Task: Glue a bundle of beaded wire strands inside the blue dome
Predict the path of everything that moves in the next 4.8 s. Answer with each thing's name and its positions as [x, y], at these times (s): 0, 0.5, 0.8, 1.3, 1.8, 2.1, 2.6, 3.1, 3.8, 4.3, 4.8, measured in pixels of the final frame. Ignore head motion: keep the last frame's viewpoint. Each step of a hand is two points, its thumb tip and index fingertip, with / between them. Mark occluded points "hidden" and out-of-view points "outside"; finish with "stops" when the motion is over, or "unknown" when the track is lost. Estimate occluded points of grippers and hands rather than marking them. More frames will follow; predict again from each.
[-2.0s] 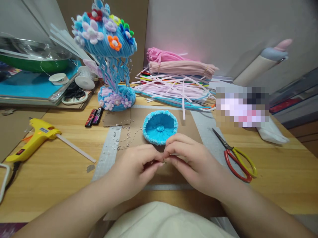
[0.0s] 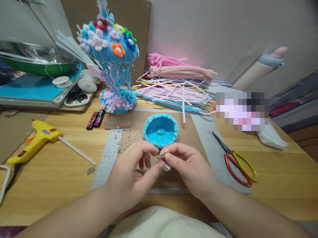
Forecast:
wire fairy light bundle with white battery box: [161, 159] [155, 155] [154, 155] [156, 151] [157, 144] [159, 150] [158, 147] [158, 148] [161, 149] [163, 151] [161, 153]
left hand: [158, 163]/[160, 157] [150, 147]/[152, 148] [149, 148]/[151, 147] [161, 153]/[155, 140] [165, 154]/[161, 151] [167, 160]/[161, 157] [165, 159]/[160, 156] [165, 159]/[161, 156] [170, 161]/[163, 163] [171, 165]/[166, 157] [168, 164]/[166, 156]
right hand: [164, 155]/[162, 158] [161, 155]/[152, 156] [156, 163]/[152, 161] [155, 164]/[159, 157] [174, 165]/[170, 146] [245, 103]/[250, 99] [237, 107]/[242, 104] [241, 103]/[250, 102] [166, 157]/[165, 154] [169, 160]/[169, 159] [168, 160]/[169, 157]

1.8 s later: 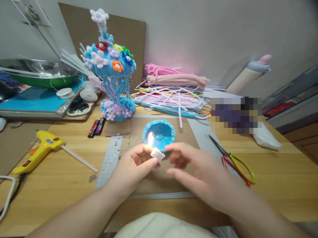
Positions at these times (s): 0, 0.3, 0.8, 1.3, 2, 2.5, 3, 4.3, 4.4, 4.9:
wire fairy light bundle with white battery box: [155, 149] [157, 155] [156, 152] [157, 153] [159, 154] [160, 156] [159, 158] [156, 158] [158, 161] [163, 164]
left hand: [162, 159]/[158, 156] [165, 164]/[159, 161] [162, 164]/[158, 161] [163, 164]/[159, 161] [167, 165]/[161, 167] [169, 169]/[164, 161] [166, 168]/[163, 161] [159, 157]/[156, 163] [162, 162]/[157, 164] [164, 160]/[160, 162]
right hand: [171, 169]/[167, 151] [236, 108]/[241, 103] [230, 110]/[236, 107] [234, 107]/[243, 106] [163, 161]/[162, 159] [166, 165]/[166, 163] [165, 164]/[167, 161] [167, 177]/[167, 164] [166, 178]/[162, 162] [162, 165]/[163, 175]

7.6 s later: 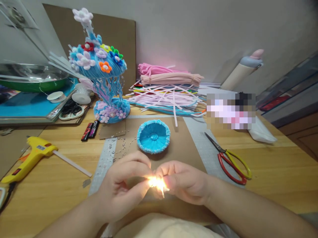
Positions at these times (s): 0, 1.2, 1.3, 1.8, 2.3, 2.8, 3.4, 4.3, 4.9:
wire fairy light bundle with white battery box: [158, 183] [154, 183] [154, 176] [157, 165] [156, 164] [155, 164] [156, 164] [157, 171] [158, 167]
left hand: [149, 180]/[159, 184] [160, 172]/[156, 169] [152, 160]/[151, 161] [153, 162]/[149, 169] [154, 162]/[151, 163] [151, 161]/[148, 160] [151, 165]/[152, 169] [147, 176]/[153, 177] [147, 167]/[156, 169]
right hand: [164, 184]/[160, 190] [155, 188]/[156, 186] [156, 178]/[159, 179] [158, 165]/[161, 170] [158, 164]/[161, 169] [158, 165]/[160, 169] [161, 163]/[162, 168] [162, 170]/[162, 177] [158, 166]/[161, 173]

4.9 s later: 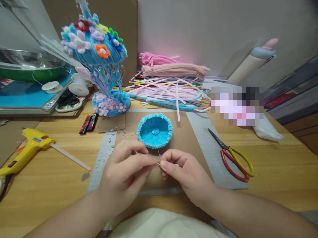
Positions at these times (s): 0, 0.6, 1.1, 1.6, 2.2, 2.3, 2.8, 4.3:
wire fairy light bundle with white battery box: [159, 163] [159, 162] [158, 162] [152, 156] [149, 153] [149, 154] [154, 163] [157, 163]
left hand: [148, 163]/[158, 165] [146, 166]/[157, 167] [159, 163]/[156, 158] [151, 153]/[148, 154] [148, 149]/[147, 151] [149, 151]/[148, 151] [156, 158]/[153, 155] [160, 161]/[156, 170]
right hand: [159, 162]/[163, 169] [161, 163]/[161, 165] [159, 165]/[161, 165] [160, 158]/[159, 152] [161, 158]/[159, 153] [161, 161]/[160, 154] [160, 171]/[159, 163] [164, 166]/[162, 170]

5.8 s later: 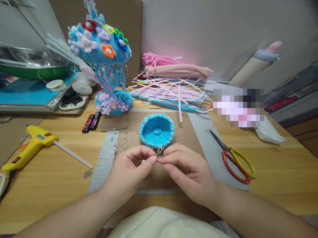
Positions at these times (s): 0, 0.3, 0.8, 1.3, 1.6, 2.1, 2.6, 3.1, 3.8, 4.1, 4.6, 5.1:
wire fairy light bundle with white battery box: [158, 154] [162, 161] [161, 160] [163, 161] [161, 163] [163, 165] [162, 165] [163, 164] [163, 163] [163, 164] [163, 165] [167, 172]
left hand: [158, 157]/[156, 160] [157, 164]/[158, 167] [161, 160]/[157, 164] [160, 164]/[159, 167] [157, 164]/[154, 170] [158, 166]/[159, 166] [159, 165]/[157, 169] [162, 167]/[159, 170] [159, 164]/[157, 167] [160, 163]/[156, 165] [159, 163]/[157, 165] [158, 174]/[166, 174]
right hand: [168, 164]/[162, 166] [166, 160]/[171, 166] [169, 160]/[170, 167] [169, 158]/[170, 161] [169, 170]/[169, 171] [171, 174]/[166, 174] [169, 168]/[164, 171] [170, 167]/[169, 170] [174, 166]/[174, 169] [174, 169]/[175, 173] [173, 171]/[174, 174] [170, 168]/[171, 171]

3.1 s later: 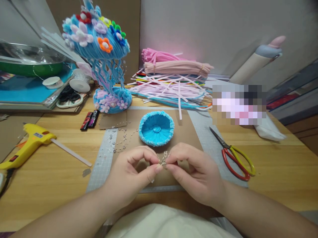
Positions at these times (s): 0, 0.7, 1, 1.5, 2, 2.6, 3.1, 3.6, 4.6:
wire fairy light bundle with white battery box: [162, 162] [162, 161] [161, 162] [161, 163] [166, 170] [164, 161] [164, 161] [162, 163] [165, 174]
left hand: [161, 165]/[158, 168] [158, 162]/[156, 165] [159, 161]/[155, 163] [158, 161]/[155, 163] [157, 172]/[165, 172] [164, 169]/[161, 165] [164, 165]/[159, 165] [159, 163]/[154, 167] [156, 174]/[162, 176]
right hand: [169, 165]/[168, 168] [173, 164]/[173, 167] [173, 167]/[174, 171] [172, 169]/[173, 172] [169, 166]/[170, 169] [167, 155]/[172, 160] [167, 155]/[173, 160] [168, 157]/[170, 162] [171, 170]/[177, 174]

